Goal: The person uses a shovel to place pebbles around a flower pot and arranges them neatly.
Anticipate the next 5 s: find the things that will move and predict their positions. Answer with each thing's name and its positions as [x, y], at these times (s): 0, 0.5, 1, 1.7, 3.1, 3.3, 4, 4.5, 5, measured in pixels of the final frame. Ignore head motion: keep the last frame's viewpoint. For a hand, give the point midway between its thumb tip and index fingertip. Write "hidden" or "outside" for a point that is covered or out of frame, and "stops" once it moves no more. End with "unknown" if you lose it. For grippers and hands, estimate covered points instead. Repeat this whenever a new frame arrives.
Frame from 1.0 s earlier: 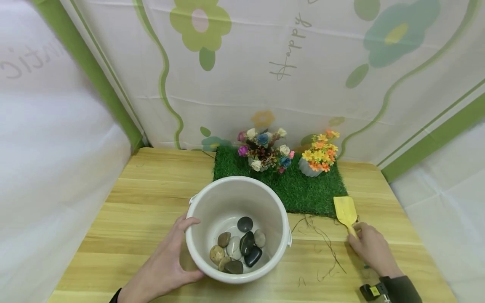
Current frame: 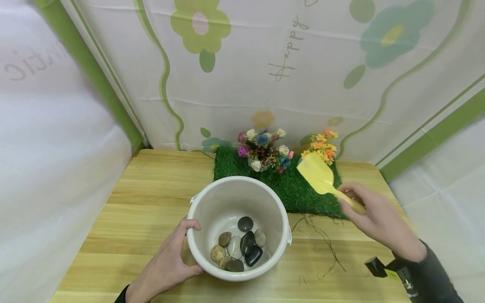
yellow plastic shovel: [320, 178] [273, 192] [253, 212] [244, 227] [236, 229] [236, 230] [228, 228] [224, 230] [223, 230]
small brown pebble: [225, 239] [225, 239] [225, 239] [225, 239] [223, 237] [223, 236] [214, 232] [211, 231] [210, 232]
right hand: [340, 201] [297, 200] [275, 215] [257, 220] [245, 225] [245, 225] [238, 225] stops

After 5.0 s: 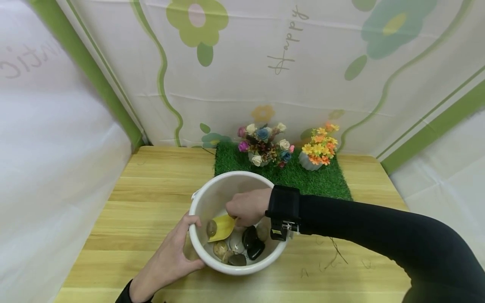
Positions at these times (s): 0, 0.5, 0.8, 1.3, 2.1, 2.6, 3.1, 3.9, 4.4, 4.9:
yellow plastic shovel: [225, 226] [226, 224] [226, 224] [227, 223] [230, 215] [238, 209] [255, 191] [314, 166] [341, 175] [343, 181]
small brown pebble: [211, 228] [209, 227] [208, 225] [207, 224] [208, 214] [228, 207] [245, 189] [306, 160] [334, 170] [337, 177]
right hand: [238, 224] [244, 224] [247, 224] [248, 226] [251, 220] [259, 216] [279, 198] [338, 178] [363, 189] [361, 192]

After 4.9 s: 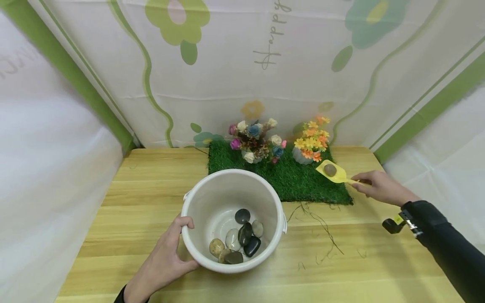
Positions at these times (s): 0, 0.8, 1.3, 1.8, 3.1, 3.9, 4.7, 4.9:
yellow plastic shovel: [336, 174] [336, 174] [338, 174] [341, 176] [310, 167] [271, 168] [232, 198] [231, 204]
small brown pebble: [330, 170] [325, 170] [318, 164] stops
right hand: [354, 184] [352, 183] [355, 184] [359, 186] [337, 178] [297, 175] [253, 194] [250, 201]

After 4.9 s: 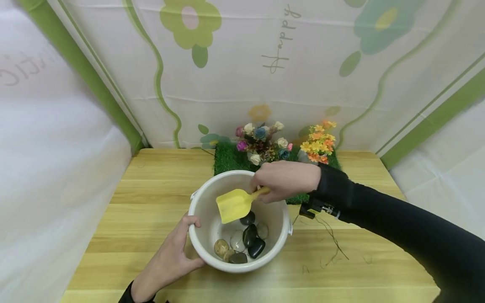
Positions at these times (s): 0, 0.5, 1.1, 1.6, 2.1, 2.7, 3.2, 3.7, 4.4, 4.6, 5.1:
yellow plastic shovel: [238, 204] [239, 220] [233, 228] [231, 228] [231, 229] [226, 235] [227, 236] [228, 234] [230, 231] [231, 230] [238, 222]
speckled tan pebble: [221, 247] [221, 247] [221, 247] [221, 247] [218, 247] [217, 246] [216, 246] [216, 245] [215, 243] [216, 242] [220, 233]
right hand: [256, 202] [255, 208] [246, 218] [244, 219] [245, 219] [242, 226] [244, 224] [247, 224] [250, 218] [252, 216] [262, 211]

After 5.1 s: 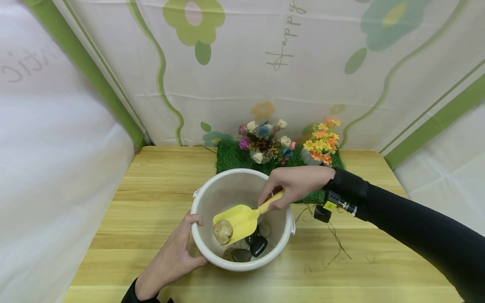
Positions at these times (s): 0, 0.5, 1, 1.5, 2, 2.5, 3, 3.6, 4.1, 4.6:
yellow plastic shovel: [241, 221] [255, 204] [287, 185] [318, 172] [337, 177] [342, 182] [339, 182] [336, 180] [336, 181] [344, 182]
speckled tan pebble: [223, 231] [237, 209] [270, 185] [302, 168] [323, 171] [328, 176] [326, 176] [322, 174] stops
right hand: [265, 210] [284, 197] [319, 185] [350, 177] [366, 186] [369, 192] [362, 191] [355, 189] [356, 190] [365, 191]

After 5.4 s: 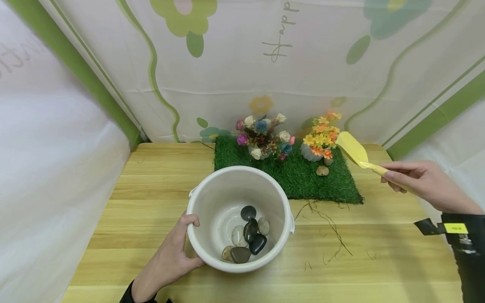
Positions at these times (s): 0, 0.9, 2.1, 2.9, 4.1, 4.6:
yellow plastic shovel: [355, 151] [294, 162] [238, 211] [243, 233] stops
right hand: [388, 174] [328, 170] [257, 199] [252, 211] [246, 212] [246, 212]

